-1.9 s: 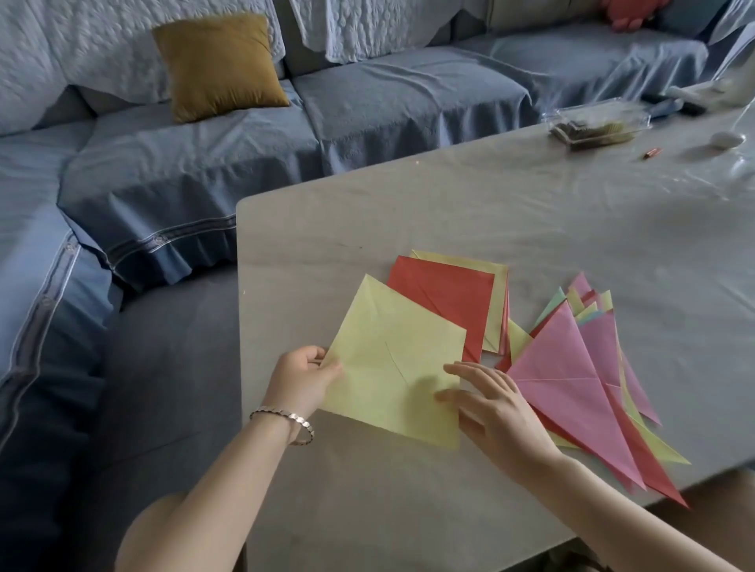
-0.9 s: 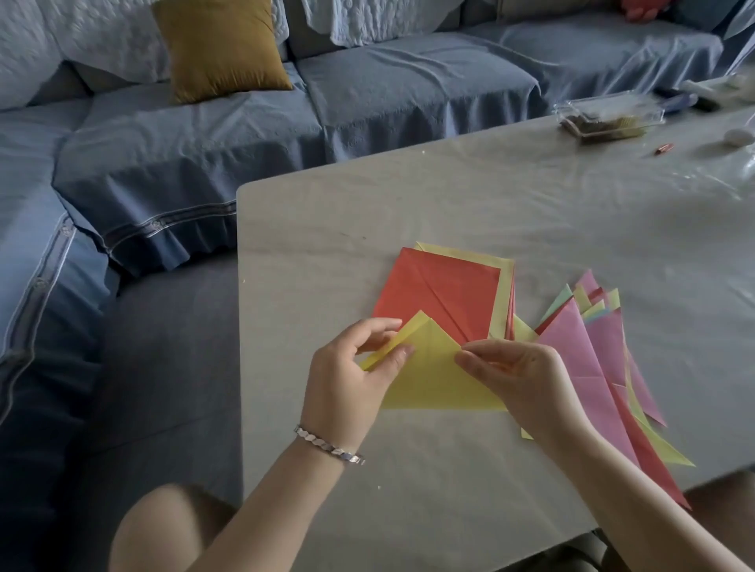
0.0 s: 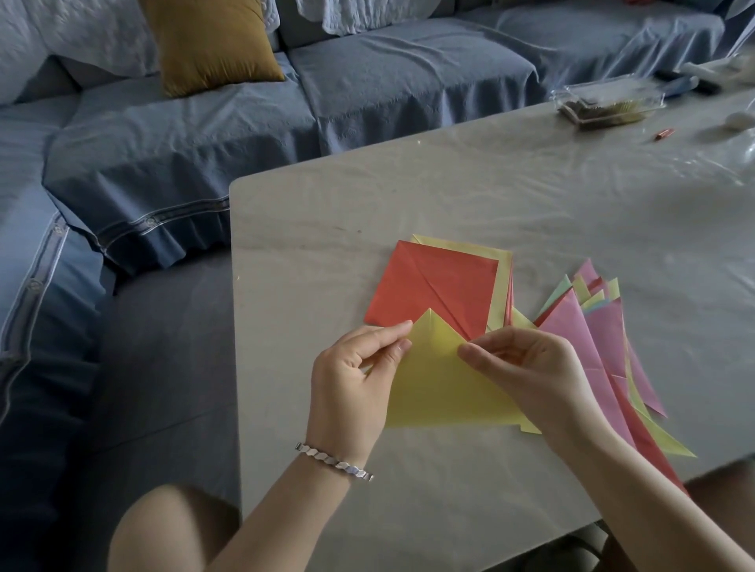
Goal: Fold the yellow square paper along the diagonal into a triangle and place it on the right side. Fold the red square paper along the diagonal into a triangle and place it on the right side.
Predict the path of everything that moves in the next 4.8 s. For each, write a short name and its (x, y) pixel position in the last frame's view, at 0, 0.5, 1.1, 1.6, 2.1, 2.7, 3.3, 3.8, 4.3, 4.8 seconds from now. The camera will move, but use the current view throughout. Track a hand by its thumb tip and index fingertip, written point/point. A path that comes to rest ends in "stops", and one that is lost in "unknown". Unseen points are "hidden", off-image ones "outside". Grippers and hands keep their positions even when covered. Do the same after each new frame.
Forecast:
yellow paper sheet: (435, 383) (432, 383) (439, 409) (421, 385) (404, 383) (406, 394) (410, 390) (439, 374) (564, 356) (593, 358)
left hand: (404, 340)/(415, 319) (404, 342)/(416, 323) (411, 358)/(424, 337) (377, 380)/(377, 379) (365, 385)/(367, 380) (362, 386)/(362, 378) (362, 382)/(362, 376) (388, 376)/(388, 370) (374, 333)/(376, 319) (389, 304)/(365, 287)
right hand: (451, 347)/(462, 349) (458, 352)/(459, 351) (452, 363)/(459, 365) (428, 387)/(415, 358) (425, 392)/(427, 406) (407, 320)/(400, 293) (440, 431)/(430, 355) (436, 386)/(436, 345) (583, 335)/(573, 309) (437, 381)/(447, 351)

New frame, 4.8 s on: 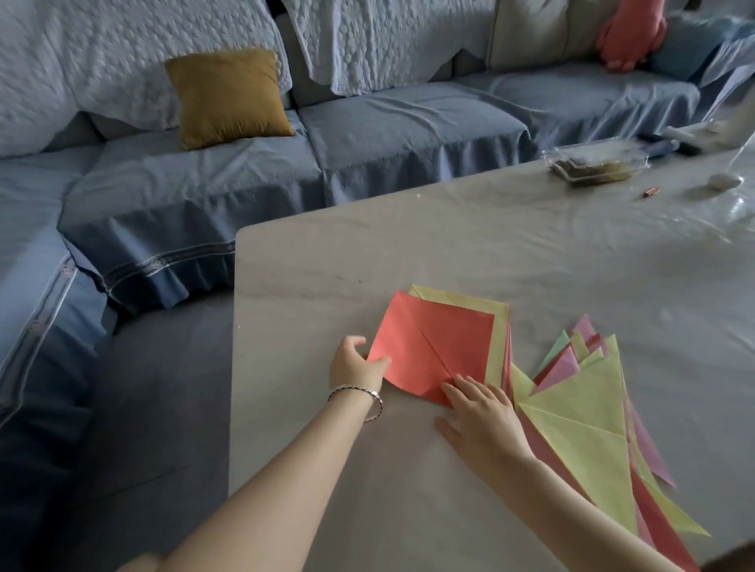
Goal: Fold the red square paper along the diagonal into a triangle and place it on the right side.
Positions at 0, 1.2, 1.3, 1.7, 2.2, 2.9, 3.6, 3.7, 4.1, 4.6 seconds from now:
red paper sheet: (433, 347) (398, 465) (397, 461) (414, 441) (423, 470) (440, 487) (442, 487) (437, 495) (464, 536) (403, 432)
left hand: (388, 358)/(364, 340) (351, 436)/(348, 420) (373, 419)/(360, 398) (389, 395)/(396, 394) (411, 414)/(412, 396) (412, 421)/(425, 407) (411, 425)/(426, 410) (413, 430)/(423, 410) (428, 474)/(430, 472) (362, 451)/(371, 452)
right hand: (436, 440)/(447, 407) (444, 505)/(428, 494) (433, 494)/(427, 491) (454, 433)/(446, 431) (436, 417)/(445, 426) (448, 412)/(455, 396) (446, 417)/(449, 412) (437, 426)/(438, 422) (422, 473)/(407, 466) (410, 512)/(396, 500)

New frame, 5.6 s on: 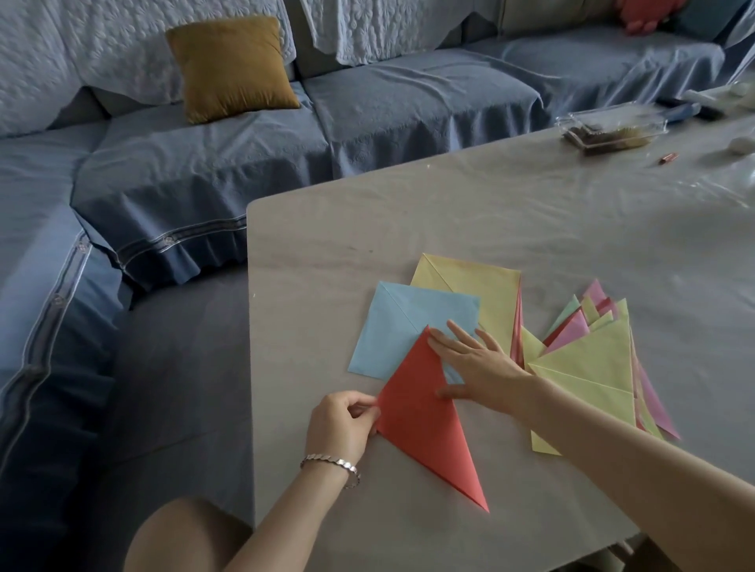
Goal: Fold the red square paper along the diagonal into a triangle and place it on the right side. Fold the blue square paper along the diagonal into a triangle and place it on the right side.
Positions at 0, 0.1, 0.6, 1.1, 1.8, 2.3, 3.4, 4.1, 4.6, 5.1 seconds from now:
red paper sheet: (427, 413) (426, 411) (432, 396) (584, 371) (605, 369) stops
blue paper sheet: (407, 326) (407, 326) (407, 326) (418, 338) (424, 332) (398, 365) (443, 375) (448, 384) (447, 386) (457, 431)
left hand: (377, 410)/(387, 405) (376, 410)/(384, 404) (376, 402)/(382, 397) (378, 357)/(361, 338) (391, 339)/(370, 342) (347, 366)/(344, 378) (417, 350)/(427, 328) (425, 350)/(430, 339) (425, 351)/(430, 341) (433, 383)/(446, 374)
right hand: (432, 392)/(427, 332) (436, 413)/(430, 345) (453, 473)/(442, 379) (594, 372)/(600, 337) (434, 409)/(438, 362) (446, 403)/(440, 406) (453, 339)/(454, 339) (460, 344)/(466, 331) (459, 343)/(463, 333) (443, 385)/(434, 381)

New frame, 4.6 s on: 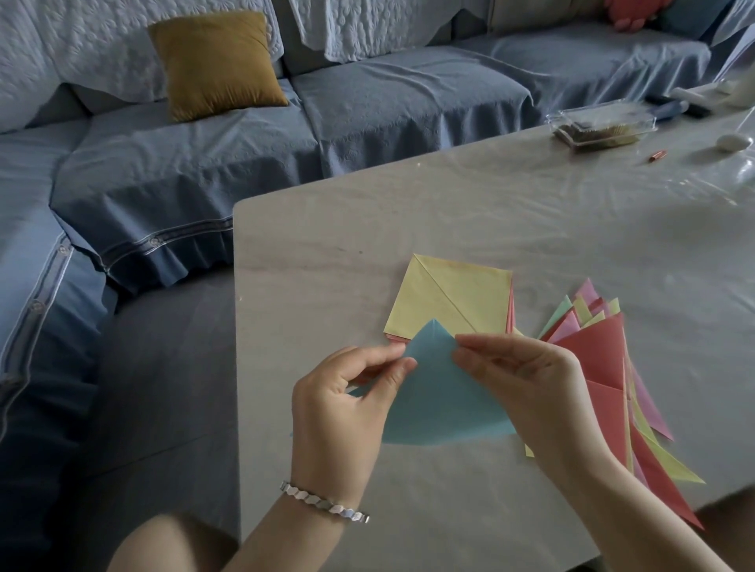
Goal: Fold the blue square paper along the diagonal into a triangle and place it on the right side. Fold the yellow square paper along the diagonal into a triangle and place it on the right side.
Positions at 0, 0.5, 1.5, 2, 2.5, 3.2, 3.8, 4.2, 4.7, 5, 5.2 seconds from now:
blue paper sheet: (436, 397) (448, 443) (419, 413) (417, 415) (419, 410) (565, 358) (585, 389) stops
yellow paper sheet: (454, 297) (454, 297) (454, 297) (454, 297) (454, 297) (454, 297) (455, 302) (411, 347) (391, 393) (402, 381) (410, 382)
left hand: (415, 360)/(419, 350) (423, 392)/(437, 382) (369, 395)/(371, 395) (366, 397)/(369, 395) (365, 397)/(371, 395) (389, 333)/(377, 312) (398, 315)/(384, 305) (344, 381)/(344, 372) (358, 353)/(354, 345) (368, 351)/(369, 357) (371, 367)/(381, 369)
right hand: (450, 351)/(454, 341) (434, 394)/(423, 391) (426, 361)/(423, 330) (428, 413)/(423, 345) (457, 526)/(429, 404) (535, 375)/(532, 341) (444, 369)/(442, 335) (443, 400)/(437, 397) (415, 450)/(413, 453) (429, 419)/(425, 420) (437, 364)/(432, 350)

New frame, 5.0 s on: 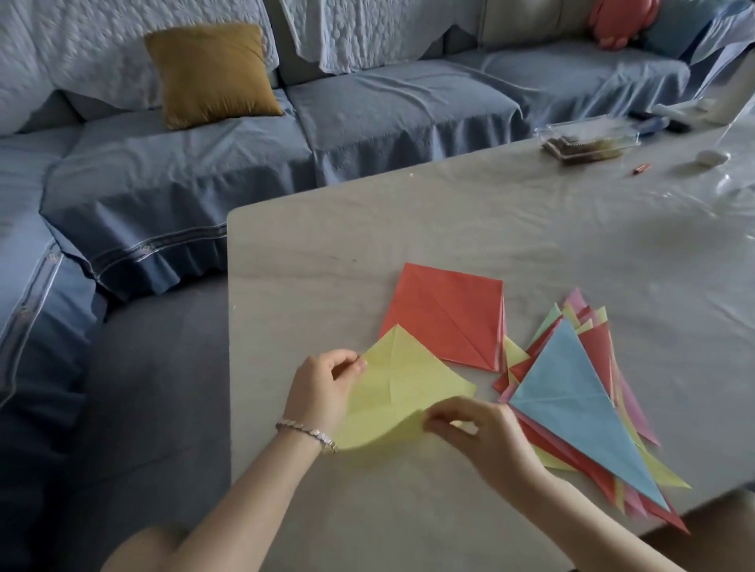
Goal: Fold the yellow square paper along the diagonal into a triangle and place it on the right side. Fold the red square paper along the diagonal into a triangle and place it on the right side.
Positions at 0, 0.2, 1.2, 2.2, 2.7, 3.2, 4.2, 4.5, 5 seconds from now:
yellow paper sheet: (395, 389) (403, 390) (441, 427) (438, 420) (413, 412) (417, 418) (420, 418) (482, 372) (580, 383)
left hand: (361, 359)/(362, 365) (365, 375)/(375, 377) (412, 373)/(419, 351) (374, 389)/(382, 397) (362, 412)/(369, 415) (365, 415)/(369, 415) (360, 409)/(370, 413) (414, 378)/(422, 380) (388, 339)/(369, 318)
right hand: (422, 427)/(418, 427) (429, 372)/(424, 358) (441, 370)/(446, 362) (416, 401)/(403, 382) (440, 437)/(438, 442) (417, 343)/(408, 320) (467, 508)/(441, 398) (478, 389)/(485, 342) (496, 372)/(496, 333)

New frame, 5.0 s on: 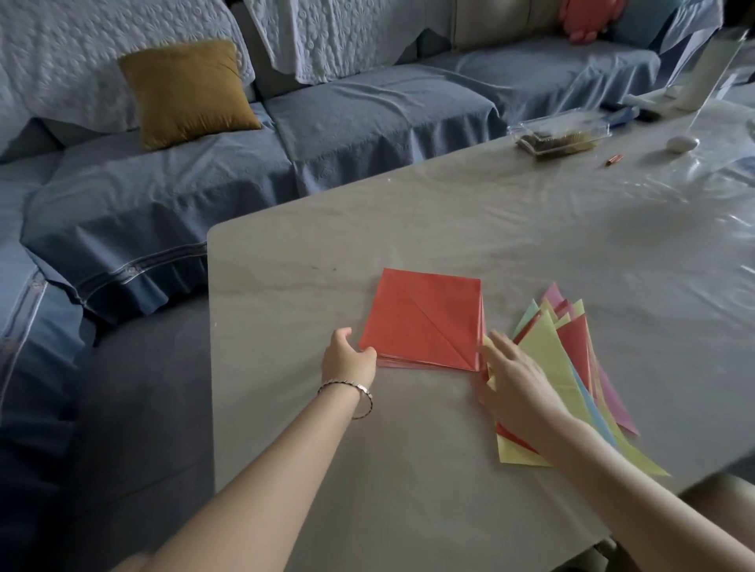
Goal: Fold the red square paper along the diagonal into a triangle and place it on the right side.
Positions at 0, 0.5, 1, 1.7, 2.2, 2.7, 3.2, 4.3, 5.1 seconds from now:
red paper sheet: (426, 318) (427, 310) (367, 367) (344, 387) (343, 422) (353, 412) (334, 415) (369, 376) (385, 401)
left hand: (368, 346)/(349, 327) (384, 330)/(372, 328) (316, 412)/(316, 405) (338, 356)/(345, 357) (376, 367)/(379, 355) (383, 375)/(384, 350) (375, 369)/(380, 347) (357, 394)/(356, 390) (355, 405)/(357, 402)
right hand: (476, 373)/(474, 334) (428, 373)/(429, 337) (418, 414)/(413, 408) (399, 402)/(396, 390) (406, 364)/(412, 367) (411, 362)/(416, 365) (411, 360)/(410, 351) (382, 417)/(365, 404) (395, 340)/(389, 317)

